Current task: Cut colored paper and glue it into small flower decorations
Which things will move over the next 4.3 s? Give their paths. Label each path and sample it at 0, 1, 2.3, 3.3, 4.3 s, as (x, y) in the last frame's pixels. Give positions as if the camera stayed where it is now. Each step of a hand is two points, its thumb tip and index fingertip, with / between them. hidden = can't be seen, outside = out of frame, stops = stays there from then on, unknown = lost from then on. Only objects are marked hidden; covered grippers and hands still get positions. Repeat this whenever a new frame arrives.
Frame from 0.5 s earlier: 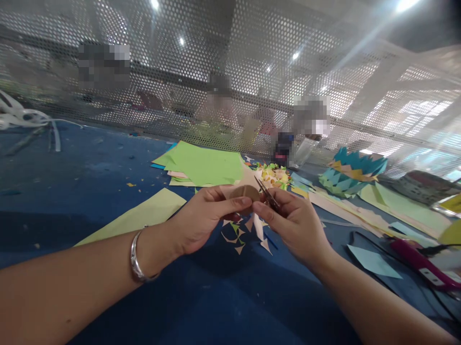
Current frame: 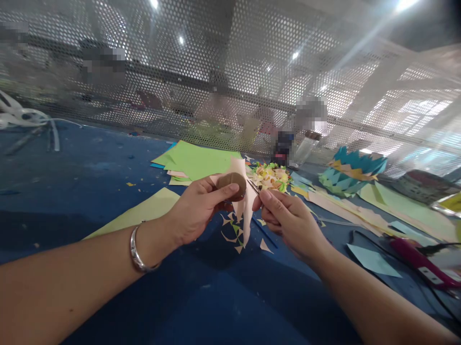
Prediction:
brown cardboard disc: (231, 187) (241, 195) (239, 195) (239, 199) (241, 204)
pale peach paper piece: (241, 187) (249, 188) (248, 190) (248, 193) (247, 197)
small metal scissors: (257, 191) (259, 193) (260, 193) (258, 197) (255, 201)
left hand: (245, 184)/(246, 186) (252, 196)/(253, 203) (252, 198)/(252, 200) (252, 205)/(251, 207) (252, 212)/(247, 218)
right hand: (261, 191)/(257, 212) (261, 195)/(269, 218) (262, 195)/(272, 218) (258, 199)/(273, 221) (257, 202)/(273, 222)

